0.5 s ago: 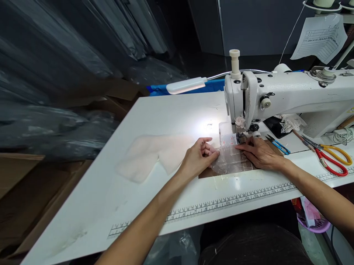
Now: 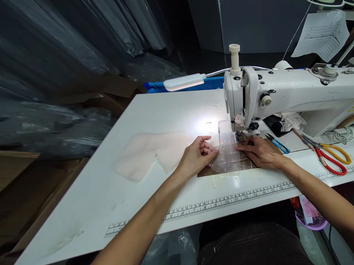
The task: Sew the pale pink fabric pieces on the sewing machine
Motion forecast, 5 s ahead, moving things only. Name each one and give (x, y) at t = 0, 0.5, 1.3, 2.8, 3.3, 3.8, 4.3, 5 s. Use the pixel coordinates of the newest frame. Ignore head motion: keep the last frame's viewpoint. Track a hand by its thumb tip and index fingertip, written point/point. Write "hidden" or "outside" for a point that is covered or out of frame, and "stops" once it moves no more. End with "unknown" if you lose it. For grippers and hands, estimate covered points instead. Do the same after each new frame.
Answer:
sheer pale pink fabric piece: (228, 155) (228, 157) (231, 154) (233, 155) (234, 155) (235, 153) (234, 152) (235, 146)
left hand: (220, 151)/(212, 139) (220, 151)/(212, 139) (228, 147)/(231, 147) (234, 149)/(237, 142) (235, 149)/(236, 140) (235, 154)/(238, 150) (234, 153)/(237, 146) (235, 147)/(235, 140)
right hand: (246, 151)/(235, 149) (247, 156)/(235, 156) (247, 157)/(235, 157) (246, 155)/(235, 154) (246, 154)/(236, 153) (246, 155)/(236, 153) (244, 153)/(236, 147) (246, 151)/(237, 144)

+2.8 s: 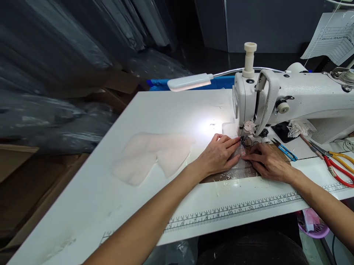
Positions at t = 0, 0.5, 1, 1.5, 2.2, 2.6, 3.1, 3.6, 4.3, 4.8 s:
sheer pale pink fabric piece: (238, 160) (239, 161) (240, 159) (239, 157) (241, 151) (242, 152) (243, 152) (241, 152) (238, 147) (236, 145)
left hand: (239, 154)/(242, 146) (241, 154)/(241, 145) (241, 160)/(243, 156) (240, 159)/(242, 151) (240, 152)/(241, 145) (240, 161)/(241, 162) (242, 160)/(241, 163) (242, 160)/(241, 163) (239, 164)/(243, 161) (237, 162)/(244, 156)
right hand: (252, 161)/(240, 159) (252, 160)/(241, 158) (252, 161)/(241, 159) (250, 159)/(241, 152) (252, 157)/(243, 149) (255, 150)/(249, 153) (255, 150)/(249, 150) (252, 154)/(241, 151) stops

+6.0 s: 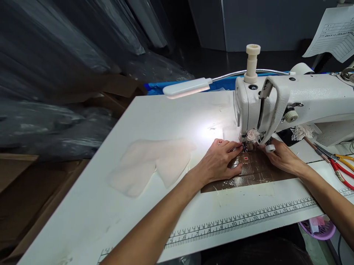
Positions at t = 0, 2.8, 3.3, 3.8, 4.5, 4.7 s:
sheer pale pink fabric piece: (235, 138) hidden (222, 125) (211, 130) stops

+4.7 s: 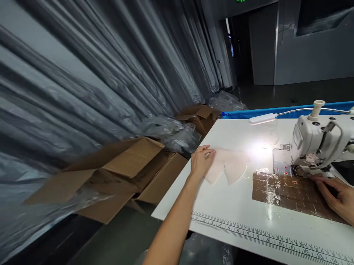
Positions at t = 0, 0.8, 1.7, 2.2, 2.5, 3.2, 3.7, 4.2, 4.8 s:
sheer pale pink fabric piece: (267, 147) (267, 147) (261, 145) (264, 135) hidden hidden hidden hidden hidden
sheer pale pink fabric piece: (226, 162) (275, 193) (282, 188) (286, 190) (291, 187) (289, 181) (292, 183) (284, 185) (285, 187)
left hand: (212, 152)/(214, 153) (284, 209)/(289, 202) (255, 143)/(254, 145) (249, 137)/(249, 133) (279, 178)/(279, 177) (277, 162)/(280, 160) (285, 165)/(281, 173) (281, 182)/(279, 170) (281, 178)/(274, 166)
right hand: (315, 183)/(311, 184) (293, 229)/(279, 187) (296, 190)/(292, 188) (307, 173)/(297, 188) (304, 181)/(301, 189) (308, 189)/(308, 184) (290, 183)/(293, 183) (299, 189)/(288, 183) (301, 190)/(290, 185)

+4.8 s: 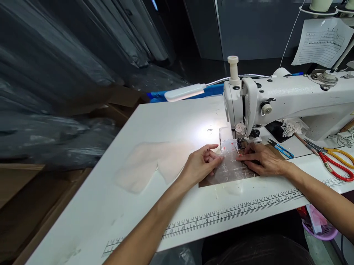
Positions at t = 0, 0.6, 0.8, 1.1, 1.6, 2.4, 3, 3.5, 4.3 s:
left hand: (225, 156)/(220, 146) (224, 155)/(219, 147) (224, 154)/(219, 147) (224, 157)/(220, 148) (223, 158)/(220, 148) (224, 152)/(224, 149) (235, 152)/(238, 146) (235, 155)/(238, 146) (235, 156)/(238, 147)
right hand: (245, 161)/(235, 160) (244, 157)/(234, 154) (245, 155)/(236, 152) (247, 158)/(236, 158) (250, 153)/(239, 151) (250, 164)/(238, 165) (248, 161)/(238, 159) stops

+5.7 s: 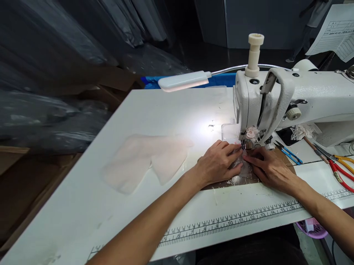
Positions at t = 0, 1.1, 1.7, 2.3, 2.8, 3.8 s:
sheer pale pink fabric piece: (241, 160) (242, 155) (239, 158) (241, 156) (241, 156) (238, 151)
left hand: (242, 162)/(242, 153) (237, 158)/(240, 156) (239, 164)/(241, 167) (243, 167)/(243, 169) (244, 168)/(244, 170) (239, 174)/(243, 171)
right hand: (252, 164)/(241, 159) (259, 156)/(248, 155) (246, 170)/(243, 163) (254, 155)/(245, 155) (253, 157)/(242, 154) (252, 160)/(242, 155)

